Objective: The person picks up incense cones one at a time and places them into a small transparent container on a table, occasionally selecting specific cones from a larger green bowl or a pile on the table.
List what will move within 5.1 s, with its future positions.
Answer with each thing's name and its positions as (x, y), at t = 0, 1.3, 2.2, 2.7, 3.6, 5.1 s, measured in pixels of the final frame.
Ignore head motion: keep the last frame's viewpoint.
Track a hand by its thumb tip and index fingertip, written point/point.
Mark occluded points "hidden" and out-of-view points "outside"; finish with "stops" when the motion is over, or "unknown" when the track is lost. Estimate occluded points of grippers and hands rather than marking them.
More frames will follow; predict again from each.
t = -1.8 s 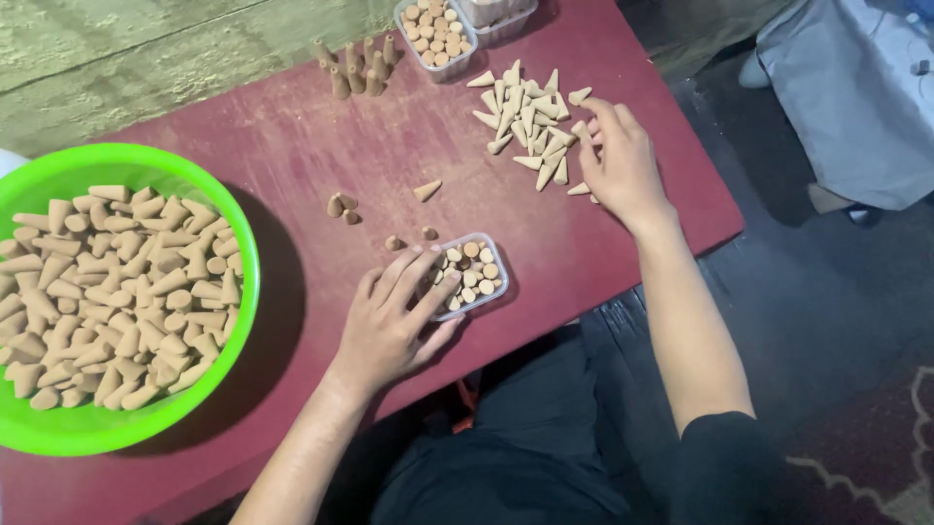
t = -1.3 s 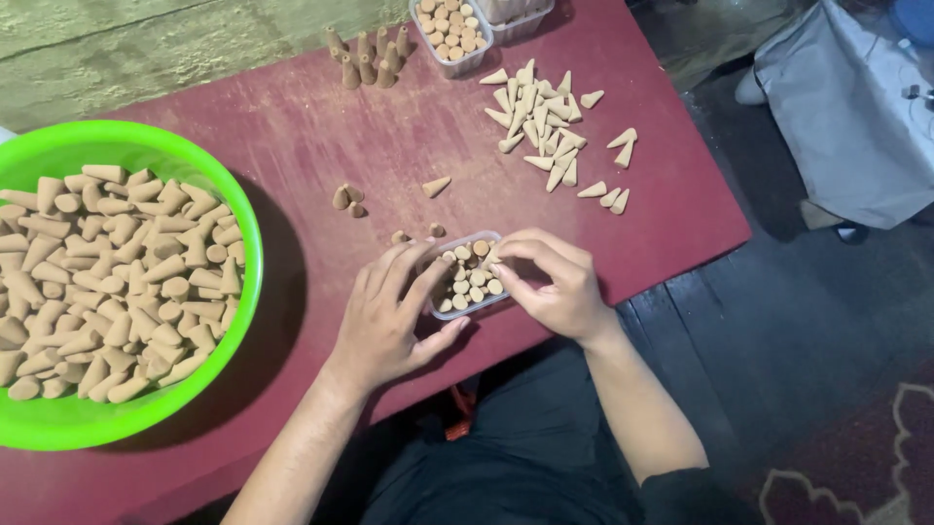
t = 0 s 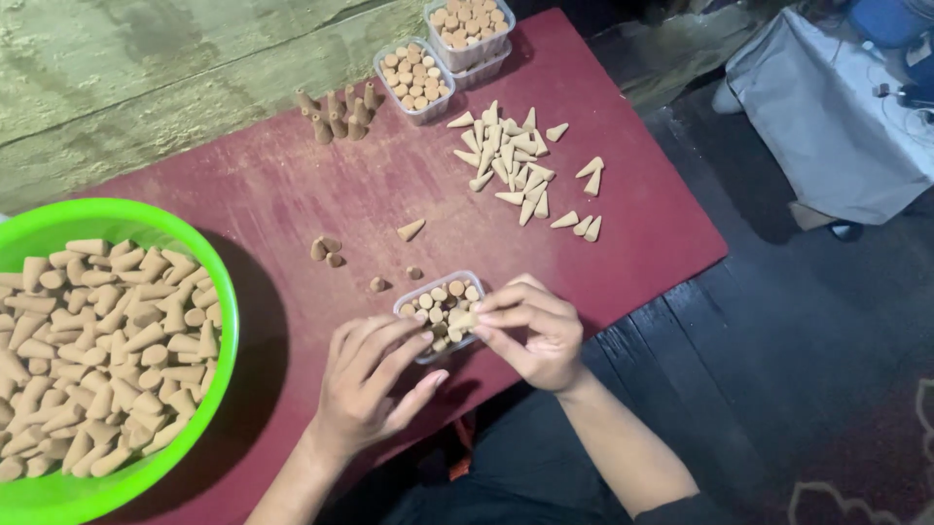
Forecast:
pale incense cone: (464, 319) (490, 259) (443, 301) (423, 301) hidden hidden
left hand: (444, 370)/(426, 338) (434, 286)/(435, 262) (394, 279)/(397, 273) (400, 288)/(404, 278) (458, 352)/(444, 310) (438, 339)/(423, 311)
right hand: (475, 325)/(478, 319) (498, 262)/(498, 256) (449, 300)/(445, 303) (445, 306)/(430, 307) (544, 184)/(538, 161) (444, 314)/(437, 312)

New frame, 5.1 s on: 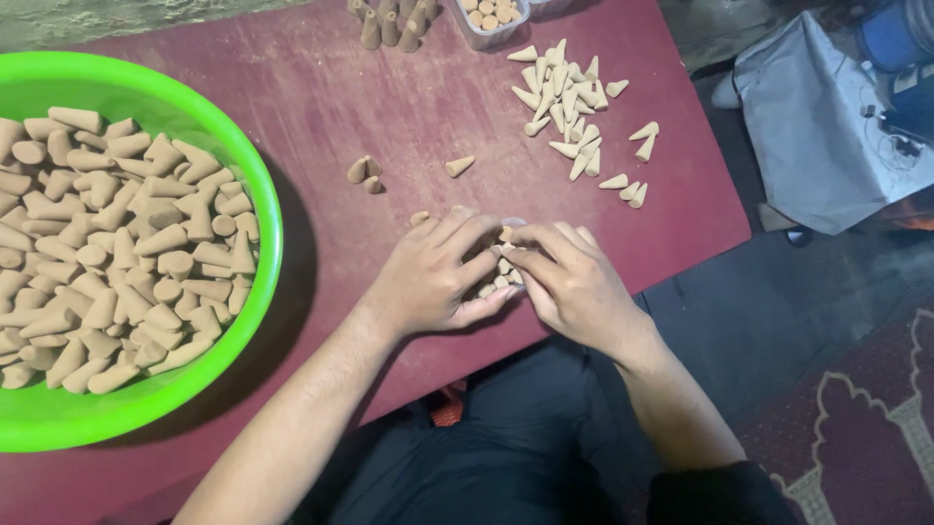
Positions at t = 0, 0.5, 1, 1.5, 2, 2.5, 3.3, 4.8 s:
clear plastic container packed with cones: (493, 264) (494, 264) (489, 262) (486, 269) (499, 265) (494, 265) (520, 257) (521, 249)
left hand: (515, 286)/(497, 255) (517, 324)/(510, 241) (481, 335)/(477, 281) (498, 307)/(507, 262) (508, 300)/(519, 252) (502, 296)/(505, 249) (537, 300)/(521, 245) (482, 271)/(511, 242)
right hand: (516, 261)/(510, 258) (551, 258)/(530, 254) (511, 305)/(518, 242) (515, 295)/(520, 245) (532, 290)/(540, 224) (532, 285)/(528, 250) (543, 302)/(574, 229) (561, 298)/(578, 255)

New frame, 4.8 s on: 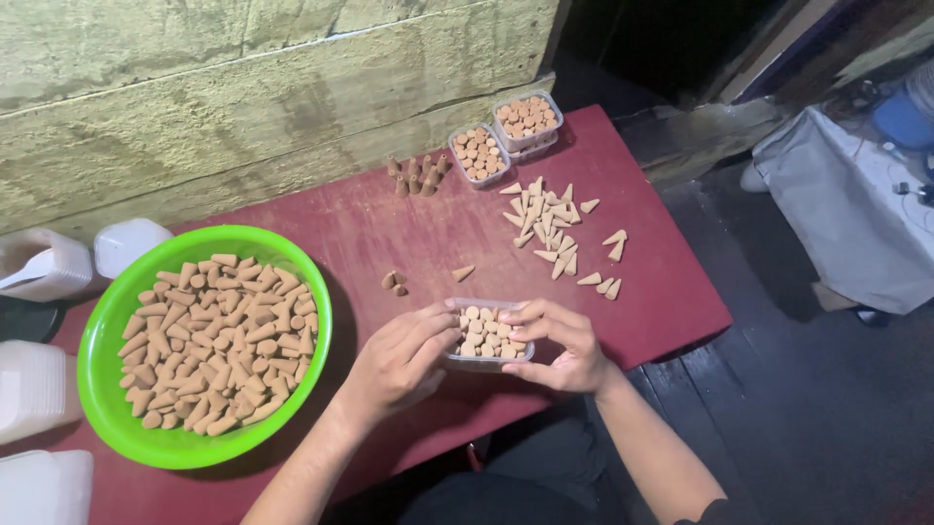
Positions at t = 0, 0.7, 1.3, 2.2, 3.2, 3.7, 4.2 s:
clear plastic container packed with cones: (487, 334) (484, 196) (472, 137) (473, 158) stops
small clear plastic container: hidden hidden hidden outside outside (441, 380) (463, 364)
left hand: (448, 350)/(460, 330) (391, 399)/(378, 371) (380, 387)/(366, 361) (351, 421)/(344, 412) outside (447, 418)/(426, 374) (422, 319)/(407, 284)
right hand: (501, 369)/(511, 338) (485, 226)/(506, 217) (485, 167)/(479, 157) (479, 309)/(469, 297) (473, 303)/(465, 295) (481, 296)/(472, 281) (478, 287)/(461, 265)

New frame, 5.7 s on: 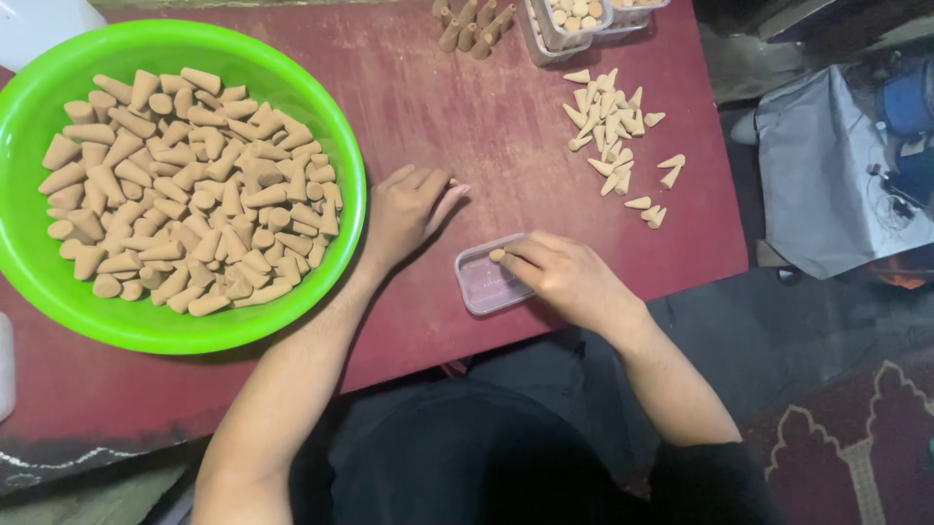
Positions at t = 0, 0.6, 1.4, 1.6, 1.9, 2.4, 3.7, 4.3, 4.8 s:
brown incense cone: hidden hidden (555, 275) (538, 273) (495, 264) (493, 255) hidden (487, 256) (487, 256)
small bunch of brown incense cones: (450, 184) (450, 194) (442, 314) (407, 296) (398, 295) (402, 302) (419, 305) (436, 300) (452, 283)
left hand: (466, 190)/(448, 187) (476, 205)/(469, 203) (458, 277)/(467, 286) (404, 235)/(426, 270) (396, 231)/(412, 257) (403, 244)/(416, 252) (425, 263)/(425, 243) (439, 255)/(446, 239) (452, 249)/(468, 234)
right hand: (517, 265)/(502, 261) (553, 270)/(545, 266) (570, 289)/(560, 273) (539, 280)/(547, 268) (500, 270)/(496, 262) (498, 258)/(490, 254) (507, 265)/(499, 265) (499, 295)/(492, 289) (498, 310)/(498, 299)

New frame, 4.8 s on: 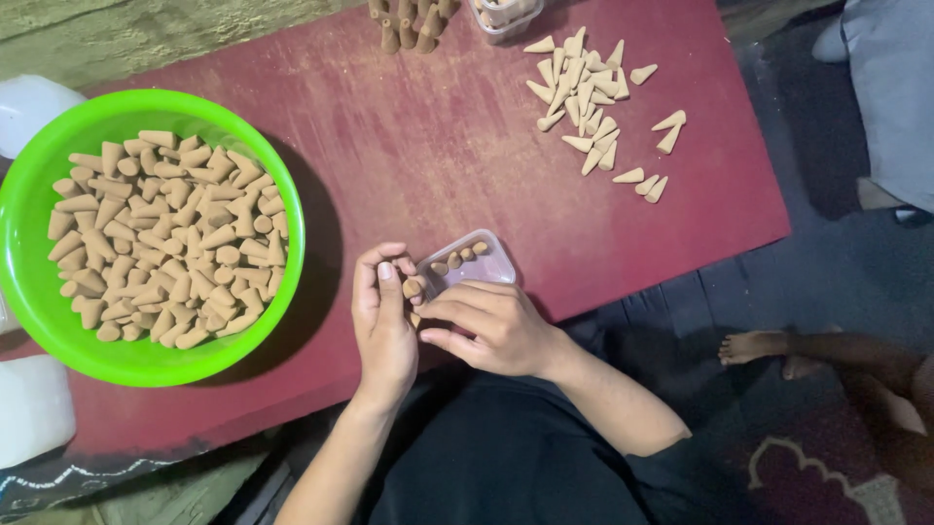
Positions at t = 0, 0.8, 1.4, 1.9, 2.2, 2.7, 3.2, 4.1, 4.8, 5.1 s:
small bunch of brown incense cones: (413, 293) (390, 292) (443, 284) (461, 279) hidden hidden hidden (477, 264) stops
left hand: (384, 267)/(404, 248) (402, 276)/(390, 262) (432, 291)/(432, 285) (455, 291)/(471, 284) (460, 293)/(485, 279) (479, 286)/(503, 272) (487, 279)/(510, 264) (449, 273)/(476, 258) (366, 273)/(362, 268) (367, 276)/(363, 269)
right hand: (420, 328)/(417, 318) (471, 306)/(484, 290) (546, 259)/(550, 243) (543, 236)/(556, 226) (547, 227)/(542, 218) (543, 229)/(546, 223) (546, 235)/(547, 231) (544, 232)/(543, 230) (486, 279)/(471, 273) (484, 271)/(466, 270)

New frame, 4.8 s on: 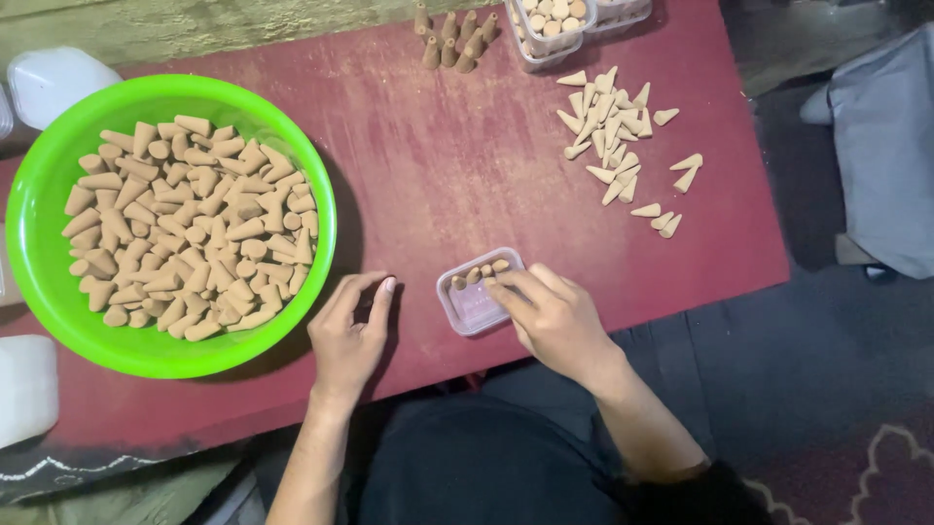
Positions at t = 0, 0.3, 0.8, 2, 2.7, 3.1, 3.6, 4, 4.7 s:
handful of pale incense cones: (617, 178) (617, 178) (616, 179) (519, 214) (552, 198) (563, 212) (560, 255) (488, 279) (388, 312)
left hand: (391, 280)/(388, 275) (391, 283)/(388, 276) (397, 286)/(396, 278) (469, 234)/(470, 211) (466, 314)/(479, 292) (461, 317)/(476, 292) (502, 307)/(501, 288) (412, 240)/(438, 228) (357, 275)/(389, 291)
right hand: (509, 297)/(495, 290) (509, 289)/(492, 286) (603, 189)/(615, 146) (480, 232)/(483, 222) (524, 201)/(526, 180) (540, 213)/(541, 188) (548, 239)/(543, 220) (414, 271)/(407, 251) (478, 303)/(452, 301)

